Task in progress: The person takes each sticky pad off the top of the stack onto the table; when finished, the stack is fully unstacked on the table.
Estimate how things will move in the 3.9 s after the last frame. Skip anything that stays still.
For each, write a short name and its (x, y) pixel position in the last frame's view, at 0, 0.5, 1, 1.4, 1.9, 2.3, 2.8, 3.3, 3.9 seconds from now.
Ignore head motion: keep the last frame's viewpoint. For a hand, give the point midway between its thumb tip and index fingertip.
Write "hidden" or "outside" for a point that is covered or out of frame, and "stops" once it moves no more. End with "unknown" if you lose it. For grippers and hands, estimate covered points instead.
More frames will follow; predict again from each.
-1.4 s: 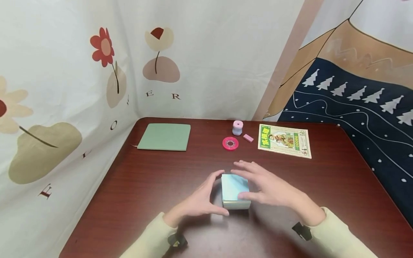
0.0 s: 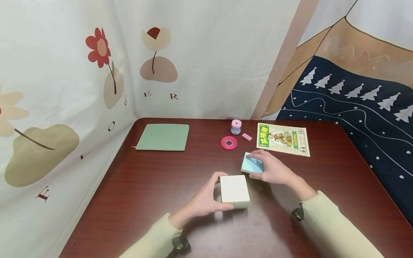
yellow sticky pad: (234, 188) (234, 188) (234, 188) (234, 188) (234, 190) (243, 185) (281, 167) (280, 173) (281, 172)
right hand: (242, 167) (241, 172) (236, 167) (220, 185) (220, 195) (230, 189) (270, 170) (269, 176) (260, 169)

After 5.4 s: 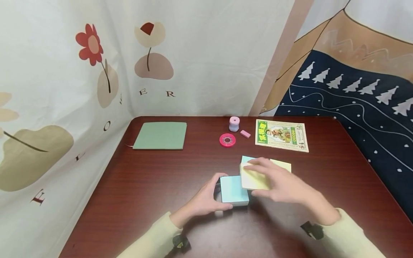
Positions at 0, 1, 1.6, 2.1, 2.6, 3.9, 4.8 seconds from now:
yellow sticky pad: (255, 177) (309, 176) stops
blue sticky pad: (234, 189) (234, 189) (234, 189) (234, 189) (234, 189) (225, 159) (228, 160)
right hand: (243, 181) (298, 181) (278, 172) (231, 191) (223, 195) (217, 163) (224, 175)

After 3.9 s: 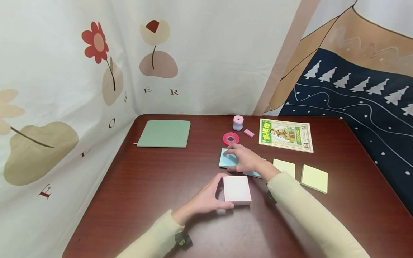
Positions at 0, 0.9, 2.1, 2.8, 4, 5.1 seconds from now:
pink sticky pad: (237, 188) (237, 188) (257, 186) (268, 198) (270, 195) (270, 195)
pink sticky pad: hidden hidden (236, 190) (236, 190) (236, 190) (292, 191)
right hand: (220, 162) (227, 174) (245, 191) (258, 202) (226, 195) (279, 194)

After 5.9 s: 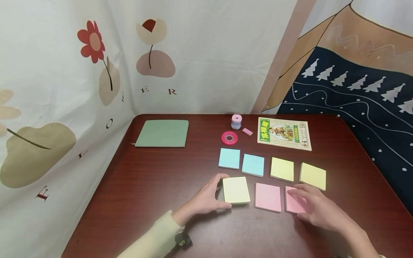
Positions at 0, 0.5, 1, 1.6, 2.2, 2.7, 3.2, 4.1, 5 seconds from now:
yellow sticky pad: (236, 190) (236, 190) (236, 190) (241, 190) (319, 153) (328, 157) stops
green sticky pad: hidden hidden hidden (233, 191) (233, 191) (233, 191) (233, 191) (234, 192) (292, 181)
right hand: (288, 205) (273, 194) (228, 195) (232, 194) (309, 155) (322, 158) unknown

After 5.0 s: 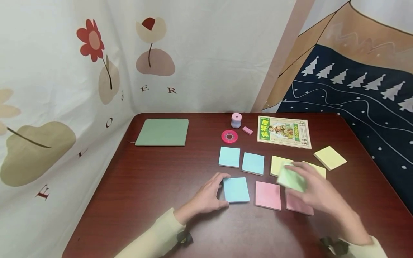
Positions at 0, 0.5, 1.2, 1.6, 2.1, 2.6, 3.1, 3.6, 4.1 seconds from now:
green sticky pad: (292, 178) (346, 183) stops
blue sticky pad: (236, 189) (236, 189) (236, 189) (236, 189) (234, 190) (236, 190) (281, 185) (337, 205) (335, 205)
right hand: (280, 181) (337, 181) (331, 175) (262, 184) (226, 195) (227, 193) (270, 187) (328, 203) (328, 205)

